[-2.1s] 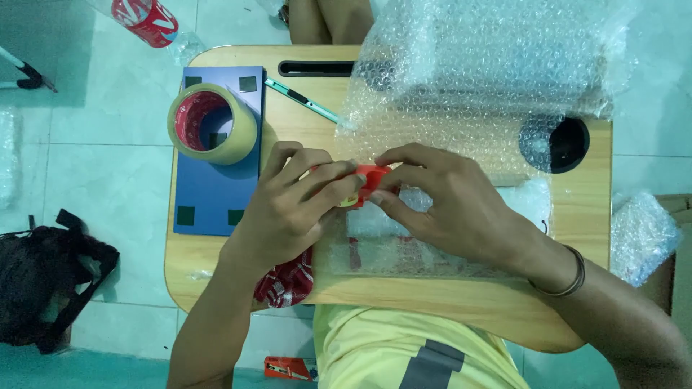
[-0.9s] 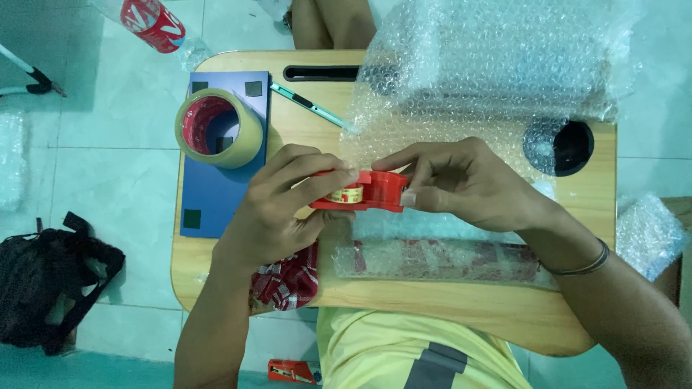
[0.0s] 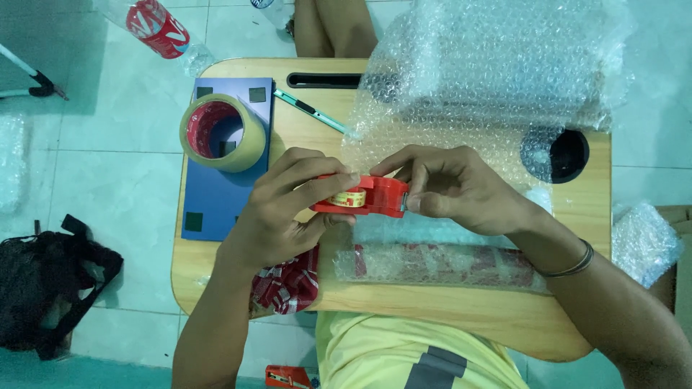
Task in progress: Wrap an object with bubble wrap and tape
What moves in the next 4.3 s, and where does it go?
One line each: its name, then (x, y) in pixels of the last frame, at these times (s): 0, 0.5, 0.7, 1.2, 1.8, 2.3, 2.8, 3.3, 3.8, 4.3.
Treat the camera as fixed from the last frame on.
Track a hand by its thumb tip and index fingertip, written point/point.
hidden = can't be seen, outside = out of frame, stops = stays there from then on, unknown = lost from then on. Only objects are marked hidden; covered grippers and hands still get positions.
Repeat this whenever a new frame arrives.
red tape dispenser: (362, 197) (364, 199) (365, 200) (359, 196) (360, 194) (357, 193) (338, 175) (323, 160) (315, 165) (315, 165)
strip of clear tape: hidden hidden hidden hidden hidden hidden (421, 186) (426, 185) (393, 223) (391, 245)
left hand: (350, 208)/(351, 180) (344, 207)/(353, 183) (356, 220)/(351, 183) (354, 225)/(346, 181) (353, 222)/(345, 178) (350, 212)/(343, 175) (326, 188)/(322, 154) (311, 178)/(313, 144) (372, 230)/(394, 221) (363, 243)/(379, 244)
right hand: (406, 201)/(414, 210) (412, 203)/(417, 211) (414, 204)/(422, 211) (404, 204)/(414, 212) (412, 196)/(413, 206) (404, 200)/(412, 212) (433, 172)/(443, 184) (439, 183)/(427, 178) (414, 230)/(394, 230) (406, 253)/(383, 252)

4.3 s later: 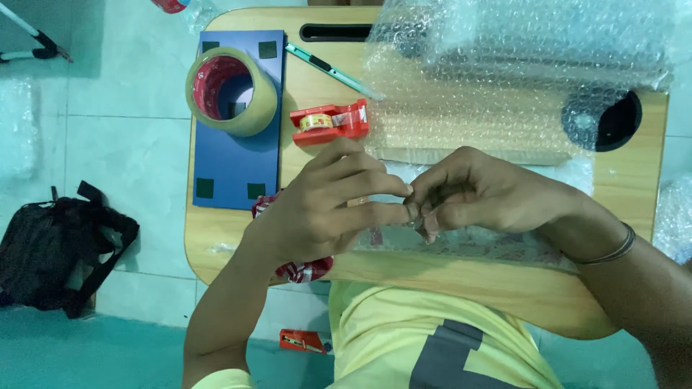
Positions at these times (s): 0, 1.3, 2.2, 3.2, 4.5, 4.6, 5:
foam-padded cardboard packet: (470, 236) (470, 236) (446, 241) (467, 232) (474, 244) stops
bubble wrap sheet: (497, 108) (497, 108) (441, 122) (449, 117) (467, 121) stops
strip of clear tape: (416, 214) (410, 208) (296, 170) (294, 165) (357, 218) stops
left hand: (387, 211)/(405, 213) (391, 212)/(399, 216) (283, 159)/(290, 162) (281, 155)/(284, 160) (351, 209)/(343, 205) (360, 213)/(346, 206) (358, 215)/(338, 204)
right hand: (431, 223)/(405, 221) (427, 221)/(401, 234) (341, 232)/(348, 217) (362, 240)/(378, 233) (386, 204)/(387, 215) (383, 206)/(385, 217) (383, 201)/(382, 209)

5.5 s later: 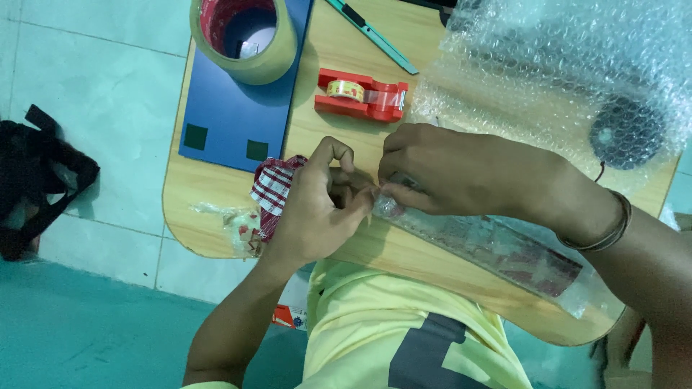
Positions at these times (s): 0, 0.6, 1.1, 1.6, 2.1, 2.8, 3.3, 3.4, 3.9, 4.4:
foam-padded cardboard packet: (491, 229) (495, 228) (494, 230) (494, 229) (494, 226) (489, 206) (513, 213) (517, 217) (525, 215) (521, 219)
bubble wrap sheet: (530, 113) (538, 112) (537, 112) (537, 114) (536, 113) (532, 110) (549, 124) (552, 127) stops
left hand: (371, 194)/(349, 176) (397, 200)/(379, 213) (389, 194)/(348, 186) (379, 187)/(342, 176) (384, 190)/(341, 181) (380, 207)/(373, 178) (446, 257)/(454, 229) (440, 245)/(460, 218) (443, 242)/(478, 219) (429, 240)/(482, 218)
right hand: (379, 196)/(391, 193) (379, 191)/(394, 197) (381, 191)/(395, 192) (381, 189)/(389, 192) (397, 181)/(392, 192) (445, 214)/(435, 158) (503, 287)/(547, 245) (494, 290)/(541, 246) (516, 290)/(549, 251) (536, 304)/(581, 265)

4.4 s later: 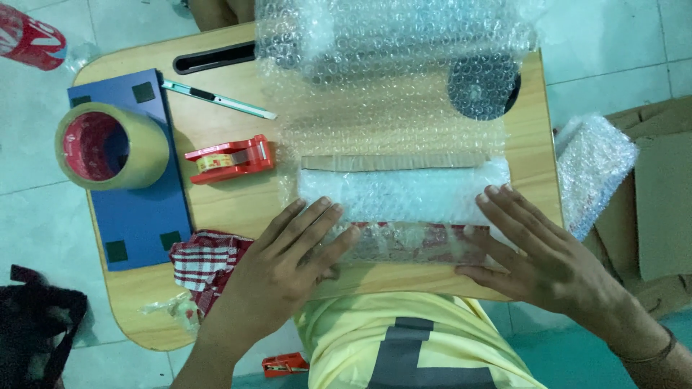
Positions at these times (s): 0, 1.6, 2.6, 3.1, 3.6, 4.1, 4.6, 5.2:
foam-padded cardboard packet: (403, 210) (422, 262) (411, 193) (405, 183) (404, 187) (402, 183) stops
bubble wrap sheet: (391, 117) (398, 135) (433, 129) (388, 215) (390, 218) (406, 212) (396, 207) (393, 209)
left hand: (332, 263)/(356, 228) (334, 323)/(361, 276) (339, 233)/(359, 196) (332, 224)/(326, 219) (281, 247)/(290, 223) (321, 280)/(326, 254) (290, 197)/(277, 191) (295, 206)/(264, 159)
right hand: (465, 276)/(467, 230) (487, 61)/(541, 13) (664, 174)/(661, 182) (516, 258)/(469, 243) (501, 266)/(458, 247) (537, 190)/(529, 167) (496, 168)/(515, 152) (498, 157)/(518, 171)

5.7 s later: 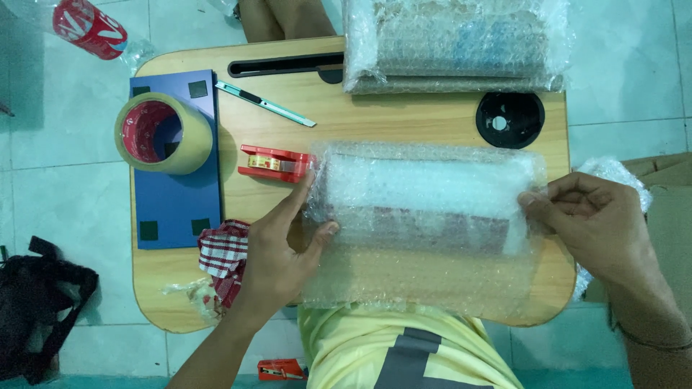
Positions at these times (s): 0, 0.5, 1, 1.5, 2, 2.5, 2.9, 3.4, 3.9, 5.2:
foam-padded cardboard packet: (427, 200) (423, 202) (422, 204) (435, 199) (440, 203) (454, 206) (456, 205) (481, 208) (440, 175) (429, 188)
bubble wrap sheet: (422, 225) (422, 228) (423, 228) (437, 223) (441, 226) (455, 227) (458, 215) (484, 209) (441, 176) (429, 185)
left hand: (336, 228)/(307, 170) (336, 236)/(322, 185) (342, 260)/(336, 204) (346, 254)/(329, 197) (344, 252)/(322, 202) (378, 264)/(351, 198) (359, 219)/(382, 201) (358, 242)/(364, 195) (352, 203)/(362, 147) (350, 196)/(362, 167)
right hand: (523, 197)/(538, 207) (501, 252)/(546, 182) (508, 257)/(553, 203) (532, 245)/(532, 192) (539, 253)/(555, 196) (555, 255)/(582, 185) (551, 255)/(575, 184) (570, 249)/(659, 187) (495, 220)/(527, 128) (451, 173)/(453, 141)

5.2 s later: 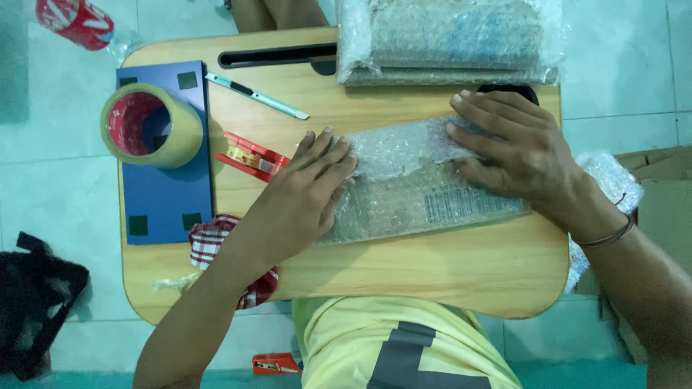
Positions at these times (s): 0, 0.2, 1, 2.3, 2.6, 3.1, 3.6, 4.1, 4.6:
red tape dispenser: (252, 158) (252, 158) (252, 158) (252, 158) (252, 158) (252, 158) (258, 159) (218, 161) (271, 158)
foam-padded cardboard packet: (424, 180) (424, 184) (418, 182) (414, 191) stops
left hand: (344, 188)/(356, 159) (352, 200)/(352, 159) (335, 193)/(360, 161) (338, 215)/(364, 184) (339, 234)/(364, 177) (314, 220)/(335, 181) (256, 176)/(263, 141) (219, 171)/(216, 127) (250, 160)/(270, 135)
right hand: (446, 165)/(449, 132) (442, 170)/(448, 145) (449, 163)/(451, 138) (384, 223)/(381, 175) (385, 223)/(382, 174) (384, 228)/(366, 189) (360, 215)/(347, 180) (299, 142)/(303, 149) (289, 176)/(294, 152)

